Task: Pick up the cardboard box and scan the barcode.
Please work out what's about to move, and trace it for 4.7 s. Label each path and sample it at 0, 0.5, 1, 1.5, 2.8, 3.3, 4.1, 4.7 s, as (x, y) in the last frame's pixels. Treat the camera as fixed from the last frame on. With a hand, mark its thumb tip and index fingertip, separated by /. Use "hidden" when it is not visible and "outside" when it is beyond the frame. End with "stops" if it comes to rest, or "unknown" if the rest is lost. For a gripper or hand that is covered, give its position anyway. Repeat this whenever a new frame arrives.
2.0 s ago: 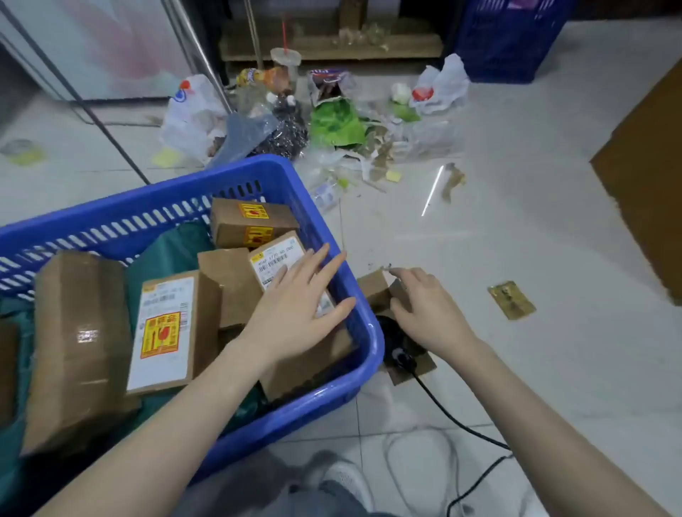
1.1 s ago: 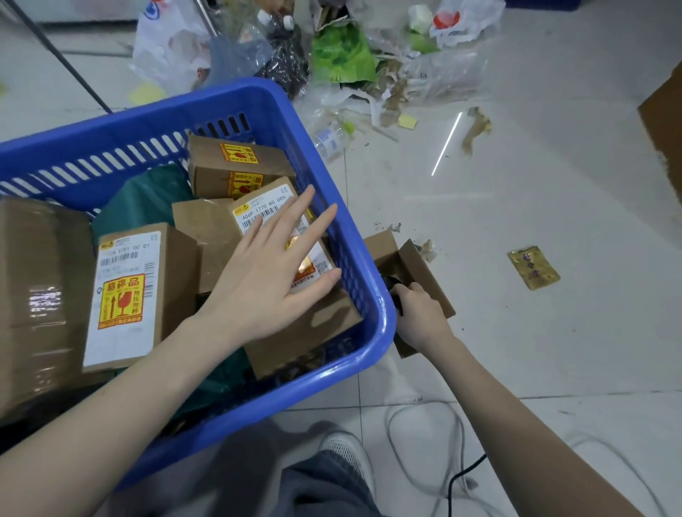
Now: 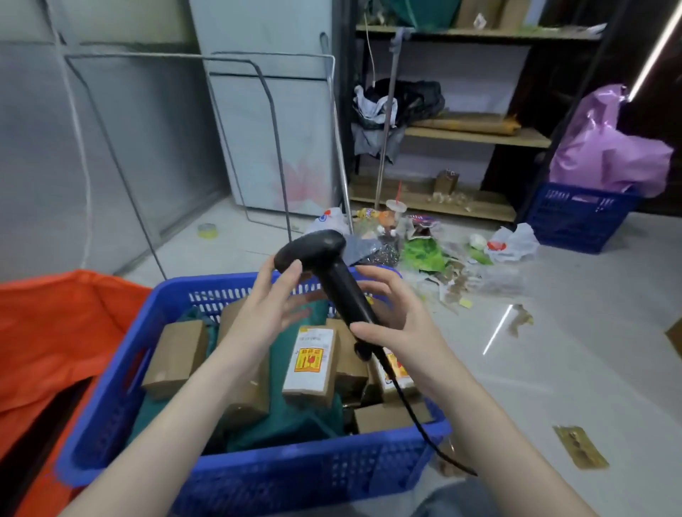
black barcode scanner: (339, 282) (345, 338) (337, 343) (353, 295) (358, 306) (355, 313) (357, 314) (360, 317)
cardboard box with label, marked 4-4043: (312, 365) (312, 365) (308, 359) (299, 301) (281, 286) (276, 286) (278, 290) (274, 293)
left hand: (311, 261)/(303, 245) (294, 326)/(293, 319) (302, 345)/(284, 341) (290, 300)/(281, 295) (297, 305)/(266, 275) (292, 304)/(260, 274) (295, 305)/(264, 278) (291, 308)/(255, 285)
right hand: (350, 327)/(352, 270) (324, 335)/(329, 329) (320, 334)/(322, 336) (337, 284)/(334, 283) (345, 285)/(344, 299) (335, 294)/(340, 307) (336, 295)/(340, 308) (339, 300)/(342, 311)

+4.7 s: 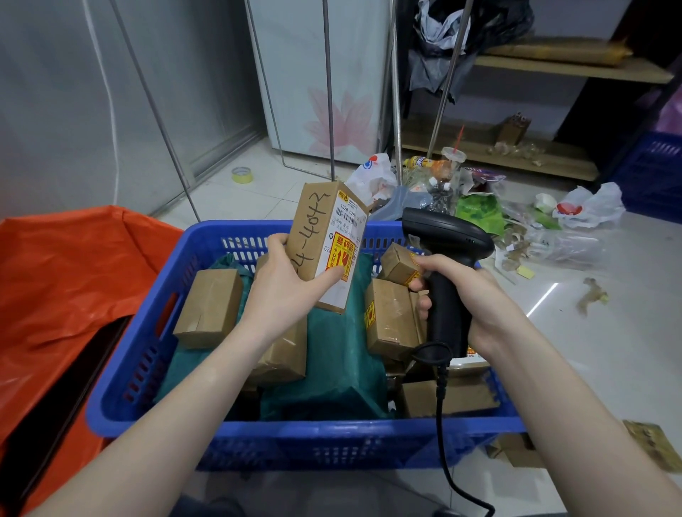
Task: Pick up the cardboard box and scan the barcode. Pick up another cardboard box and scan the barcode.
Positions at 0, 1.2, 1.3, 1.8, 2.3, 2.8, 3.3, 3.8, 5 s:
black barcode scanner: (448, 286) (470, 296) (473, 297) (491, 320) (480, 309) (455, 277) (436, 272) stops
cardboard box with label, marked 4-4043: (326, 244) (324, 318) (324, 319) (318, 326) stops
cardboard box with label, marked 4-3-2004: (467, 360) (467, 360) (467, 360) (467, 360) (446, 283) (404, 242) (373, 249) (373, 247) (359, 240)
left hand: (344, 265)/(298, 232) (317, 318)/(302, 302) (324, 311)/(310, 283) (438, 321)/(428, 312) (437, 315)/(433, 288) (394, 282)/(349, 236) (365, 265)/(360, 256) (378, 268)/(351, 250) (369, 261)/(328, 228)
right hand: (409, 259)/(413, 273) (438, 277)/(439, 279) (442, 278)/(444, 279) (462, 299)/(466, 306) (451, 292)/(454, 294) (428, 257)/(432, 255) (408, 258)/(408, 249) (410, 257)/(409, 247) (408, 244)/(409, 264)

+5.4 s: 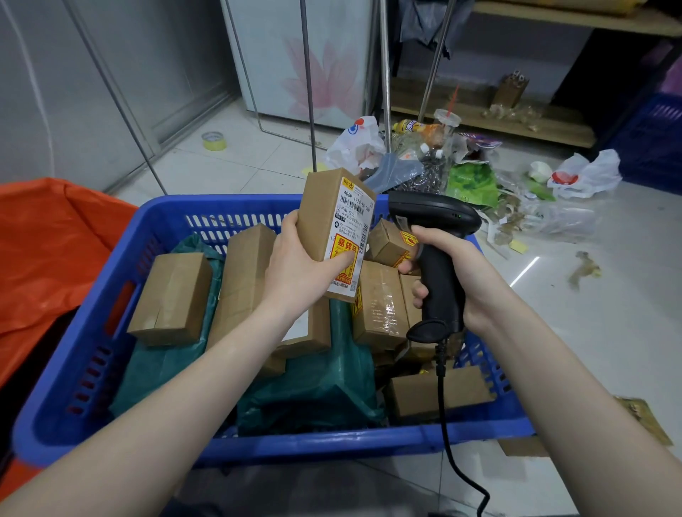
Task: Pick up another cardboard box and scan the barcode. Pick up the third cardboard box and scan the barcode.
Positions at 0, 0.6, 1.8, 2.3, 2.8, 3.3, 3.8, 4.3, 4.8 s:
black barcode scanner: (440, 264) (440, 265) (384, 266) (292, 289) (268, 303) (311, 282) (435, 287) (420, 312) (413, 306)
cardboard box with label, marked 4-3-2004: (337, 231) (336, 233) (307, 236) (233, 281) (224, 298) (212, 299) stops
left hand: (353, 248)/(304, 207) (352, 249)/(303, 208) (314, 236)/(284, 229) (230, 286)/(229, 291) (227, 314)/(213, 309) (255, 275)/(245, 254) (354, 288)/(336, 264) (387, 334)/(374, 311) (403, 326)/(398, 304)
right hand: (407, 226)/(402, 253) (408, 227)/(409, 256) (350, 236)/(347, 249) (257, 265)/(260, 275) (231, 283)/(233, 294) (278, 257)/(279, 271) (409, 269)/(406, 273) (394, 292)/(393, 301) (388, 282)/(383, 297)

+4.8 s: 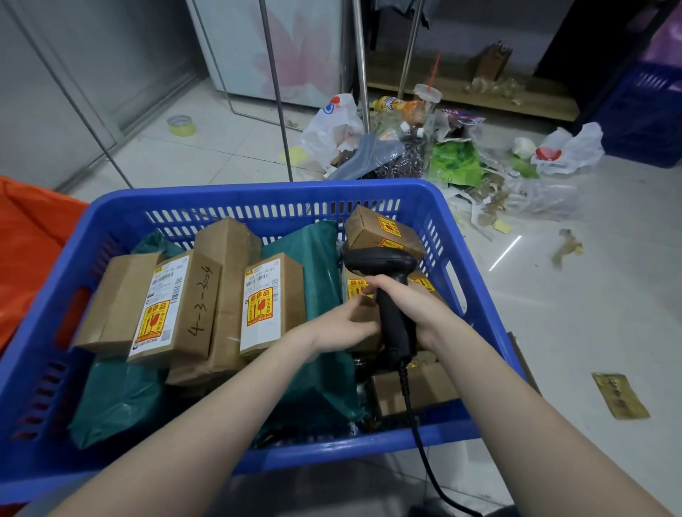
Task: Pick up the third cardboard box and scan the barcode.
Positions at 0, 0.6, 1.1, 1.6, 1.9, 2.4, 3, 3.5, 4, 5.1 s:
black barcode scanner: (391, 303) (404, 267) (404, 255) (403, 244) (402, 250) (410, 251) (408, 257) (407, 257) (405, 259) (308, 286)
cardboard box with label and two fragile stickers: (364, 301) (357, 253) (349, 224) (326, 211) (321, 212) (295, 208) (295, 212) (295, 215) (295, 216) (251, 280)
left hand: (382, 323)/(376, 299) (380, 289)/(369, 238) (354, 255)/(359, 233) (312, 206)/(325, 215) (319, 216)/(312, 216) (308, 220)/(271, 193) (309, 224)/(274, 195) (306, 227)/(272, 197) (307, 228)/(273, 200) (231, 281)/(233, 290)
right hand: (363, 278)/(360, 294) (378, 245)/(369, 245) (359, 239)/(369, 224) (359, 244)/(366, 226) (365, 237)/(364, 227) (378, 220)/(379, 239) (371, 231)/(379, 246) (369, 232)/(379, 246) (366, 235)/(376, 249) (266, 266)/(279, 262)

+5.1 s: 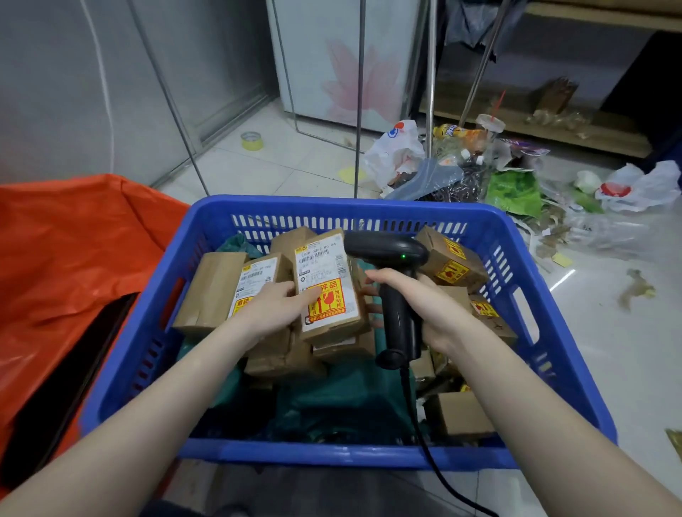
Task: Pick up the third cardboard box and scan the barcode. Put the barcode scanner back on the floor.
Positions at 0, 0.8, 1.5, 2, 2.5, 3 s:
black barcode scanner: (395, 296) (385, 304) (551, 277) outside (664, 397) (547, 408)
cardboard box with label and two fragile stickers: (329, 286) (321, 300) (323, 295) (323, 295) (323, 295) hidden
left hand: (322, 283)/(316, 292) (320, 271)/(307, 246) (539, 242)/(531, 200) outside (595, 318)/(586, 289) (531, 344)/(533, 317)
right hand: (363, 273)/(365, 271) (351, 278)/(349, 283) (497, 278)/(492, 270) outside (673, 428)/(673, 389) (558, 430)/(556, 398)

